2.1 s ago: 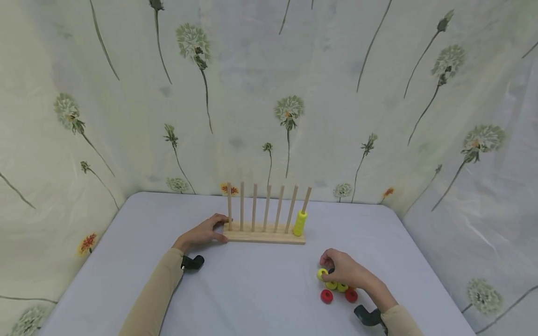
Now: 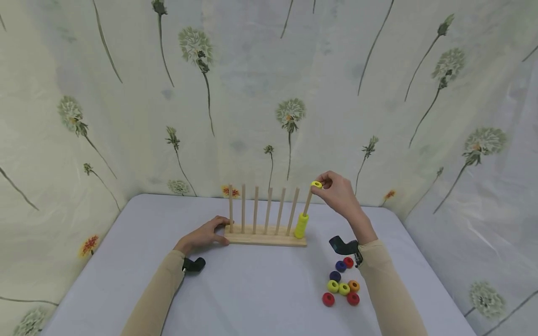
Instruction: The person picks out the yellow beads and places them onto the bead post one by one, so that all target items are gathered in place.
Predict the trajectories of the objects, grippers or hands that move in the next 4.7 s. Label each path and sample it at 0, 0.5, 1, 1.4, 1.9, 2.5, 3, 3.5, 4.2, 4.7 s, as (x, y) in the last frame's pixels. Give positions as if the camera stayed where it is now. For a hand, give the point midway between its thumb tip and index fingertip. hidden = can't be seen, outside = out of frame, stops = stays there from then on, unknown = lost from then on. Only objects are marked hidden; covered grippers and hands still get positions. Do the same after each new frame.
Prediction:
yellow bead: (316, 186) (312, 187) (307, 205) (305, 213) stops
yellow bead: (344, 289) (344, 289) (344, 289) (344, 289) (344, 289) (344, 289) (344, 289) (344, 285) (336, 248) (326, 206)
right hand: (324, 185) (319, 186) (319, 189) (321, 189) (338, 214) (351, 268) (350, 283) (348, 283) (341, 246) (333, 205)

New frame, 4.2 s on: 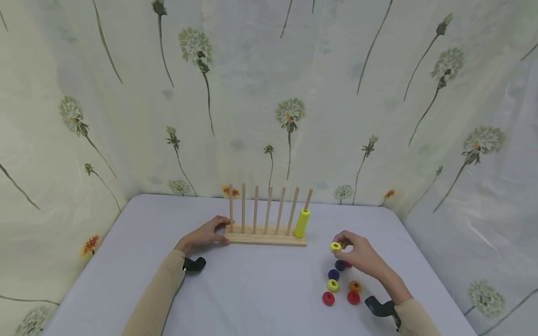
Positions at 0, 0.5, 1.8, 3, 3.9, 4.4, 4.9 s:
yellow bead: (335, 247) (326, 205) (312, 185) (306, 207) stops
right hand: (341, 245) (333, 204) (319, 186) (334, 219) (341, 280) stops

